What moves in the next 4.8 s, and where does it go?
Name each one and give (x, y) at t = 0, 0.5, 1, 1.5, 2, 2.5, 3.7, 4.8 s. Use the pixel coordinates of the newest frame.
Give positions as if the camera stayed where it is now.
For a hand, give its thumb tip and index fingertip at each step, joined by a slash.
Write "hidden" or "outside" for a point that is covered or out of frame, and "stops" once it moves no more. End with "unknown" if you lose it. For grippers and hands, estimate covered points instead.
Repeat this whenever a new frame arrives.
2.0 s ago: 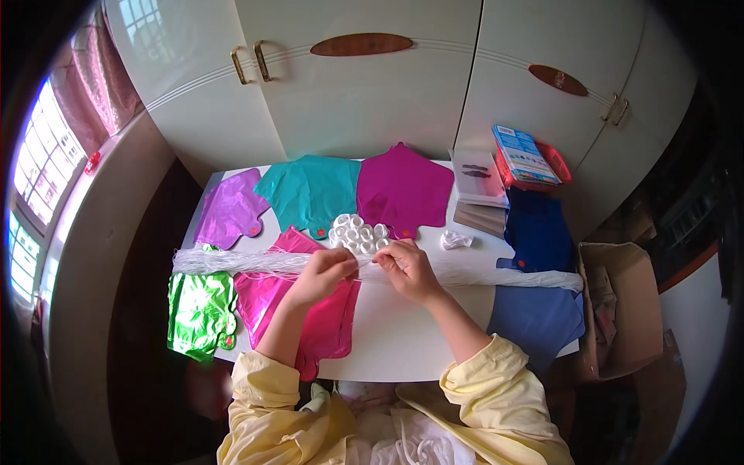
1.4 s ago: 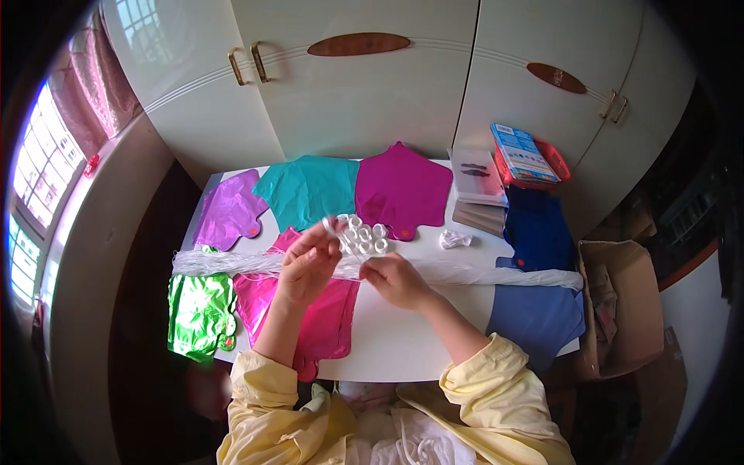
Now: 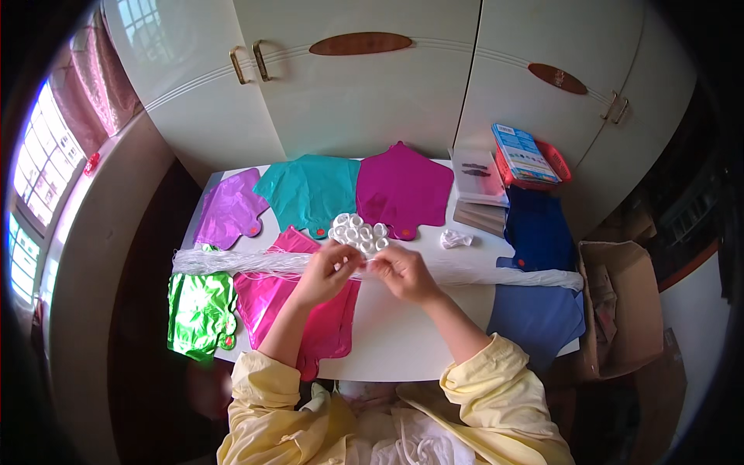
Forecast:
white ribbon coil: (358, 263) (353, 258) (355, 261) (361, 257) (363, 261) (370, 262) (370, 249) (371, 265)
left hand: (354, 259)/(362, 260) (340, 257)/(355, 261) (354, 257)/(359, 254) (350, 261)/(363, 260) (354, 258)/(362, 258) (363, 266)/(373, 266) (363, 263)/(373, 246) (371, 270)/(363, 259)
right hand: (372, 264)/(374, 266) (372, 259)/(375, 262) (369, 269)/(371, 270) (375, 255)/(377, 255) (376, 260)/(375, 258) (377, 252)/(378, 249) (374, 258)/(381, 258) (376, 263)/(374, 260)

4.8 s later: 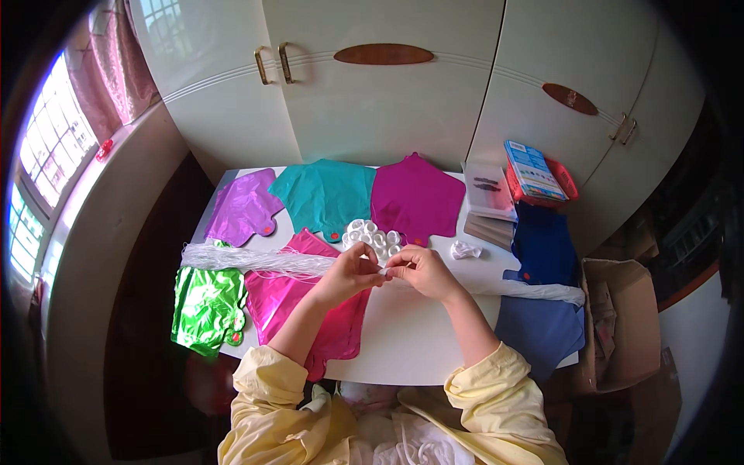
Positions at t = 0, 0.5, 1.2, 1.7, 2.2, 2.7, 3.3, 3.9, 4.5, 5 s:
white ribbon coil: (384, 271) (398, 235) (390, 245) (384, 246) hidden hidden hidden hidden hidden hidden
white ribbon strand: hidden hidden hidden hidden hidden (378, 273) (402, 245) (386, 252) (367, 258) (364, 246)
left hand: (383, 276)/(376, 265) (377, 263)/(383, 252) (381, 267)/(383, 251) (379, 265)/(379, 245) (361, 262)/(362, 258) (369, 281)/(369, 274) (367, 267)/(364, 263) (383, 274)/(385, 252) (357, 250)/(361, 255) (349, 240)/(348, 226)
right hand: (388, 269)/(387, 266) (404, 237)/(406, 232) (393, 248)/(394, 245) (399, 245)/(391, 239) (393, 271)/(394, 266) (383, 277)/(383, 273) (443, 227)/(439, 232) (396, 249)/(394, 251) (382, 269)/(376, 269) (396, 257)/(395, 262)

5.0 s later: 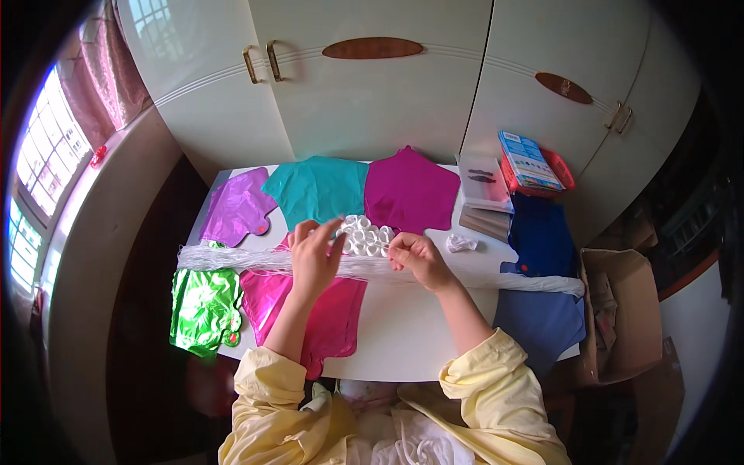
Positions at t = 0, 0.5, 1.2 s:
left hand: (343, 236)/(341, 222) (321, 234)/(334, 212) (345, 241)/(339, 256)
right hand: (391, 251)/(390, 256) (370, 265)/(371, 271) (382, 254)/(381, 257)

